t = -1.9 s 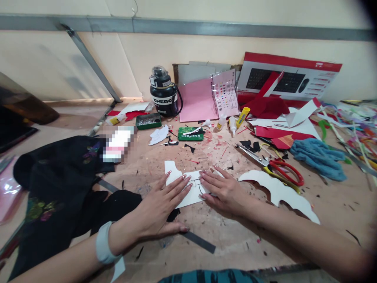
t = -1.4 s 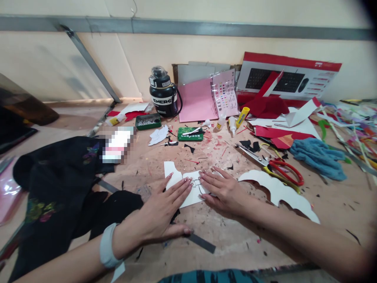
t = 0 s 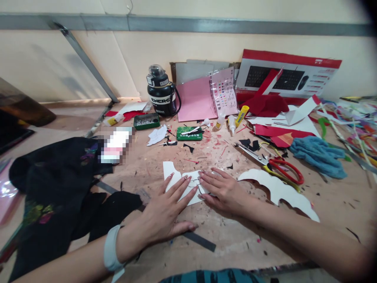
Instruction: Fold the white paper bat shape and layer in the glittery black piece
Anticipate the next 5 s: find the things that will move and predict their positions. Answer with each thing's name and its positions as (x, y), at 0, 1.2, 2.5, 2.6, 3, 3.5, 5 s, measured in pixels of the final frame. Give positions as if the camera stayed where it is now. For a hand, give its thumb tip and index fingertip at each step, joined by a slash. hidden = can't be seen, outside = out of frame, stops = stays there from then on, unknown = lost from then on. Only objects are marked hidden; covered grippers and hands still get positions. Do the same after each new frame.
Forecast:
left hand: (195, 229)/(199, 189) (190, 230)/(192, 187) (198, 234)/(195, 185) (199, 233)/(194, 185) (199, 228)/(194, 184) (200, 228)/(196, 184) (199, 222)/(198, 183)

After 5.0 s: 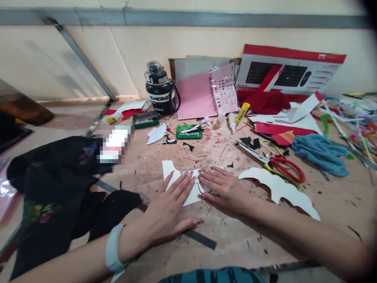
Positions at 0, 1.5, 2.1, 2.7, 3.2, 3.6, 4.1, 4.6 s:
white scalloped paper bat shape: (280, 188) (280, 188) (280, 188) (280, 188) (276, 182) (293, 198) (238, 218) (208, 227)
left hand: (198, 222)/(198, 182) (201, 224)/(202, 183) (200, 222)/(202, 183) (191, 207)/(195, 172) (175, 212)/(181, 181) (180, 216)/(185, 183) (246, 248)/(237, 240) (187, 239)/(196, 231)
right hand: (202, 195)/(198, 181) (211, 190)/(208, 181) (211, 193)/(208, 181) (240, 175)/(236, 162) (270, 189)/(266, 167) (278, 180)/(291, 186) (249, 198)/(246, 184) (235, 215)/(230, 200)

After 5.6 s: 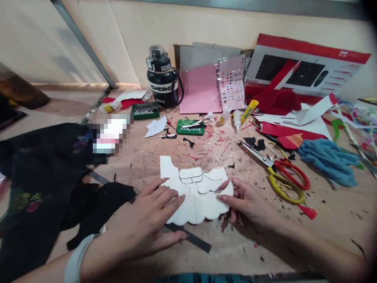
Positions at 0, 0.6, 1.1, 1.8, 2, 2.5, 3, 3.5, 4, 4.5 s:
left hand: (183, 234)/(187, 201) (190, 228)/(200, 190) (191, 223)/(200, 189) (192, 222)/(199, 190) (192, 221)/(197, 191) (192, 220)/(196, 191) (192, 219)/(196, 191) (191, 219)/(196, 191) (195, 220)/(199, 201) (196, 220)/(199, 200)
right hand: (218, 196)/(220, 193) (216, 193)/(219, 188) (218, 192)/(222, 184) (209, 197)/(200, 187) (209, 196)/(201, 188) (207, 192)/(202, 187) (206, 193)/(201, 187) (209, 190)/(202, 188) (209, 189)/(202, 188) (210, 190)/(205, 185)

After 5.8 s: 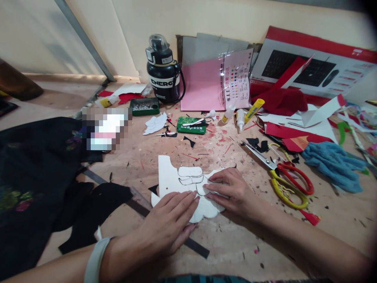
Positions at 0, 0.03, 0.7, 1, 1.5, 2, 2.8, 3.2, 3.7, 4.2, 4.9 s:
white scalloped paper bat shape: (200, 208) (200, 207) (200, 208) (199, 207) (200, 205) (201, 206) (200, 207) (201, 207) (201, 206) (198, 210) (194, 214)
right hand: (210, 195)/(206, 189) (211, 195)/(206, 189) (212, 195)/(205, 190) (211, 195)/(205, 190) (215, 187)/(210, 180) (215, 185)/(210, 181) (193, 179)/(188, 172) (193, 180)/(188, 173) (204, 177)/(197, 172) (210, 204)/(203, 198) (204, 209)/(200, 205)

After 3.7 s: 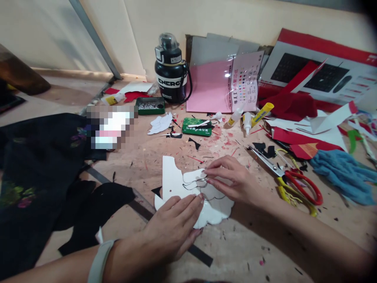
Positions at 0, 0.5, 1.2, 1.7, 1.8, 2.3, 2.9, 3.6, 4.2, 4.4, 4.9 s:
white scalloped paper bat shape: (205, 211) (202, 214) (199, 219) (191, 216) (191, 215) (186, 212) stops
left hand: (203, 229)/(204, 204) (201, 227)/(205, 204) (199, 228)/(206, 206) (193, 225)/(202, 201) (187, 208)/(195, 189) (187, 189)/(197, 178) (184, 190)/(195, 186) (185, 192)/(198, 184) (185, 188)/(192, 183) stops
right hand: (210, 181)/(203, 176) (215, 209)/(208, 203) (208, 214)/(205, 210) (207, 217)/(201, 208) (206, 218)/(200, 207) stops

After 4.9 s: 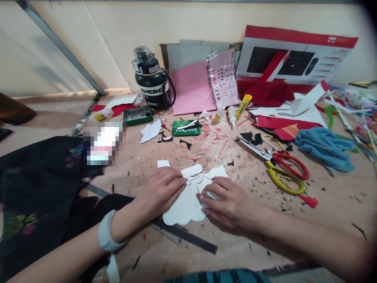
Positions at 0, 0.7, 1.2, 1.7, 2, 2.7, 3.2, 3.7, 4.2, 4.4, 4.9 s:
white scalloped paper bat shape: (187, 208) (185, 209) (185, 211) (185, 211) (187, 212) (195, 206) (203, 210) (208, 209) stops
metal ruler: (158, 222) (158, 222) (140, 229) (175, 267) (167, 257) (176, 258) stops
left hand: (183, 186)/(188, 182) (176, 250)/(183, 234) (180, 261)/(184, 243) (167, 248)/(172, 242) (161, 232)/(169, 217) (179, 229)/(188, 203) (187, 226)/(196, 210) (183, 220)/(199, 212) (182, 220)/(199, 211) (182, 220)/(198, 212) (186, 220)/(198, 211)
right hand: (206, 210)/(199, 200) (207, 210)/(200, 200) (208, 211)/(198, 201) (207, 212)/(200, 201) (208, 211)/(200, 200) (217, 209)/(208, 199) (219, 199)/(216, 199) (224, 184)/(221, 183) (218, 186)/(220, 182) (220, 184)/(223, 183) (215, 190)/(206, 176)

